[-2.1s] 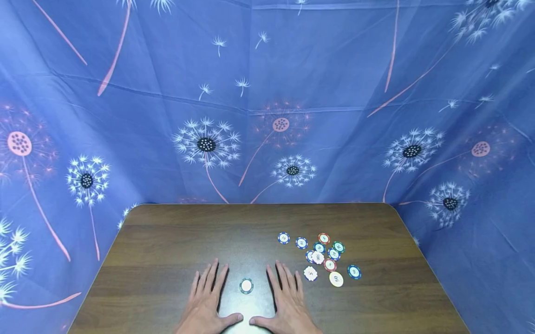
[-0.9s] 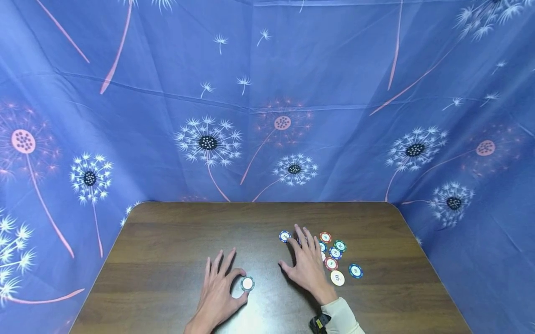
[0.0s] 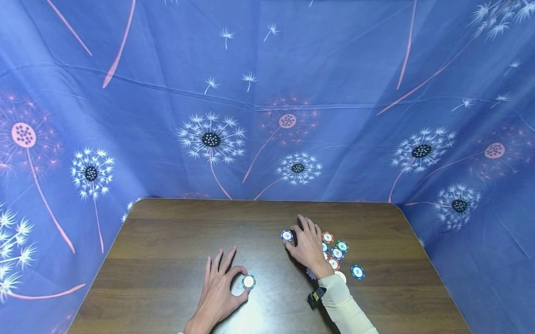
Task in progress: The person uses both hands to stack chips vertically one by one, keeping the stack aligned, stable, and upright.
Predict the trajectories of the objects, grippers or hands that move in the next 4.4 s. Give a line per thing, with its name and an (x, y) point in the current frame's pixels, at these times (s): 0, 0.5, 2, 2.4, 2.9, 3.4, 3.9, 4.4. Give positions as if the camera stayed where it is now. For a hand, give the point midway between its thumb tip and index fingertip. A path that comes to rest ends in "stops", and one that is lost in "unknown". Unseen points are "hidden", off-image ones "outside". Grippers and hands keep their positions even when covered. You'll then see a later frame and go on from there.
blue and white poker chip: (287, 236) (287, 238) (259, 280) (253, 280) stops
right hand: (294, 238) (294, 242) (264, 286) (260, 286) (265, 284) (261, 286) (259, 286) (264, 280)

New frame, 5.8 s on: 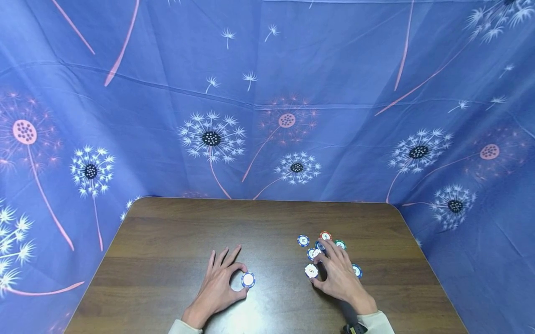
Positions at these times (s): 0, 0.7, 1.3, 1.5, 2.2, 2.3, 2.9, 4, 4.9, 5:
white poker chip: (312, 271) (311, 270) (304, 271) (297, 271) (267, 278) (263, 279) (252, 277) stops
right hand: (320, 276) (320, 276) (314, 277) (306, 276) (275, 285) (270, 285) (260, 284) (262, 284) (286, 279) (299, 278)

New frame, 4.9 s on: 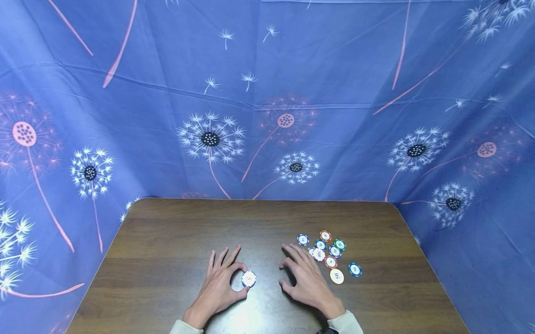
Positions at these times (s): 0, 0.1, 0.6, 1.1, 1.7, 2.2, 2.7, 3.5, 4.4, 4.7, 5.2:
pale pink poker chip: (319, 255) (319, 255) (319, 255) (319, 255) (319, 254) (319, 254) (319, 256) (307, 268) (286, 275) (278, 279) (265, 278)
right hand: (287, 278) (299, 277) (327, 279) (327, 261) (327, 259) (327, 258) (328, 262) (315, 274) (294, 281) (285, 283) (272, 283)

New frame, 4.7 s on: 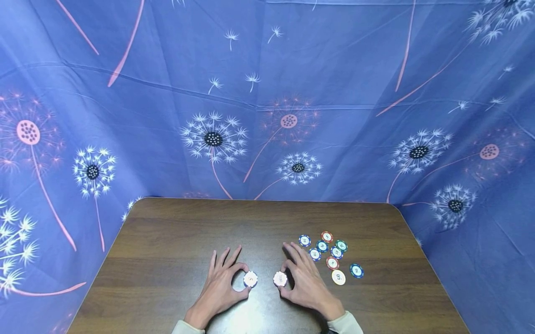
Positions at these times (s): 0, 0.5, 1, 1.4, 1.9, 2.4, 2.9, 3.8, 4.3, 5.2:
pale pink poker chip: (280, 279) (267, 278) (260, 278) (256, 278) (254, 278) stops
right hand: (287, 284) (274, 284) (266, 285) (262, 284) (261, 283) (268, 283) (264, 283) (300, 283) (316, 254) (312, 244)

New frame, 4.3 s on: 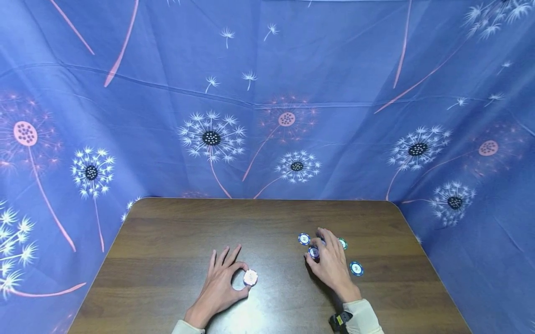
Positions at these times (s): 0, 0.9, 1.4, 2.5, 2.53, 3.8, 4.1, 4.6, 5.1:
blue and white poker chip: (304, 238) (303, 239) (304, 239) (302, 248) (302, 249) (293, 262) (284, 267) (273, 271) (262, 275)
right hand: (316, 252) (312, 243) (312, 244) (311, 255) (311, 255) (302, 268) (294, 272) (280, 275) (269, 280)

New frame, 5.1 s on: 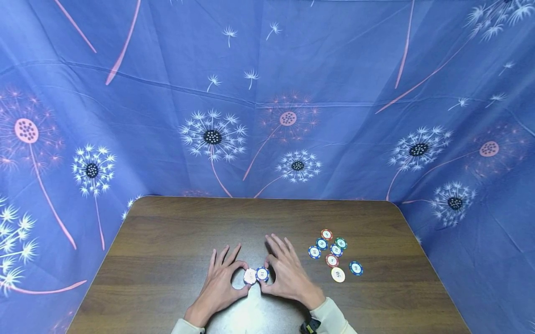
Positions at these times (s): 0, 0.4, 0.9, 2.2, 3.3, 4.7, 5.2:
blue and white poker chip: (262, 274) (257, 274) (253, 274) stops
right hand: (269, 279) (264, 280) (260, 280) (264, 278) (319, 276) (347, 280) (347, 282)

